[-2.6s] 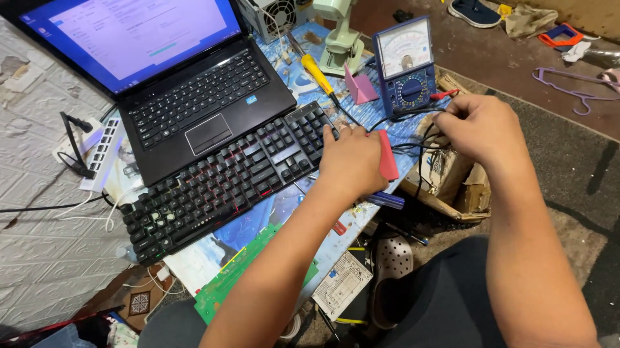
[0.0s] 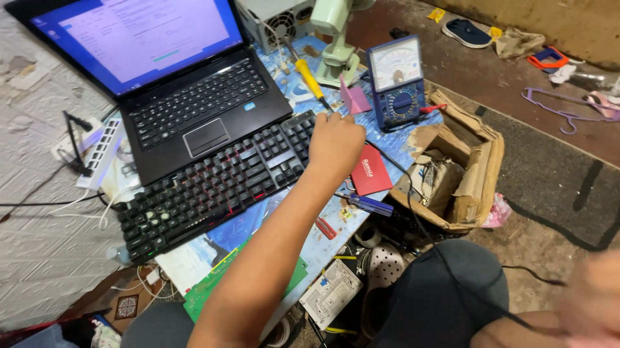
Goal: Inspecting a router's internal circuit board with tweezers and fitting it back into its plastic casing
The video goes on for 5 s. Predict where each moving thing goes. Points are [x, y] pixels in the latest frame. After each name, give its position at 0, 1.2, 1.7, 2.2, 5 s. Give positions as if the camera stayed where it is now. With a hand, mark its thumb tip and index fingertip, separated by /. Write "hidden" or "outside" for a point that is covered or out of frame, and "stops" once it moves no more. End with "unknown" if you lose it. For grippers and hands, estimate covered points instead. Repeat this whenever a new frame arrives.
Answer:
black soldering iron power cord: [426, 235] [417, 152] [421, 151] [417, 151] [415, 147]
thin white USB cable: [274, 37] [263, 22] outside [125, 11] outside
left hand: [343, 144]/[349, 151] [268, 22]/[257, 4] outside outside outside
right hand: [549, 328]/[553, 323] [424, 175]/[419, 172] [426, 177]/[420, 175] [421, 176]/[414, 172] [422, 159]/[418, 142]

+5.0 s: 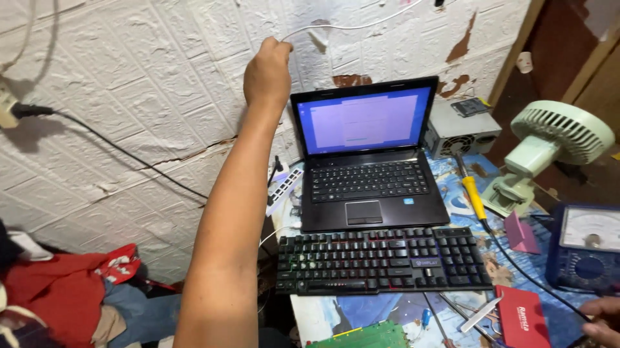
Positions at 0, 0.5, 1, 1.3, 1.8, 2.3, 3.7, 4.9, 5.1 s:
thin white USB cable: [315, 27] [336, 40] [359, 53] [366, 38] outside [351, 31] [407, 95] [393, 127] [378, 129]
left hand: [280, 60]/[291, 50] [336, 57]/[340, 54] [379, 78]/[357, 95] [349, 77]/[359, 63] [334, 37]/[321, 9] [343, 76]/[351, 66] [382, 141]/[395, 124] [373, 91]/[365, 96] [361, 92]/[354, 100]
right hand: [578, 327]/[577, 303] [579, 334]/[575, 316] [579, 333]/[575, 321] [577, 332]/[571, 319] [573, 331]/[565, 319] stops

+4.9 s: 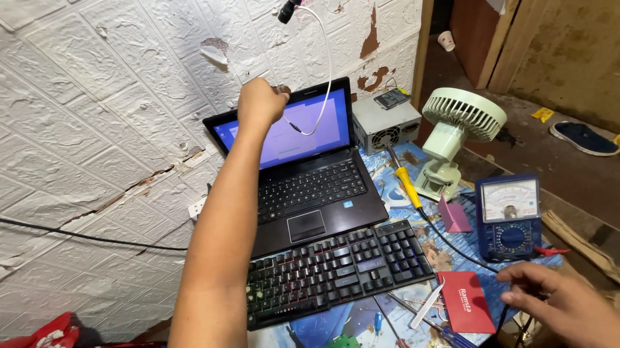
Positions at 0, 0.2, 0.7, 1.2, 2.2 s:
black soldering iron power cord: [497, 273] [496, 273] [495, 273] [496, 273] [470, 261]
thin white USB cable: [312, 131] [297, 135] [301, 129] [303, 112] [312, 38]
left hand: [283, 99]/[277, 105] [270, 102]/[266, 111] [241, 113]/[266, 100] [251, 98]/[244, 101] [309, 12]/[316, 1]
right hand: [504, 294]/[499, 282] [503, 294]/[498, 282] [504, 294]/[498, 282] [504, 292]/[497, 281] [493, 289]/[479, 279]

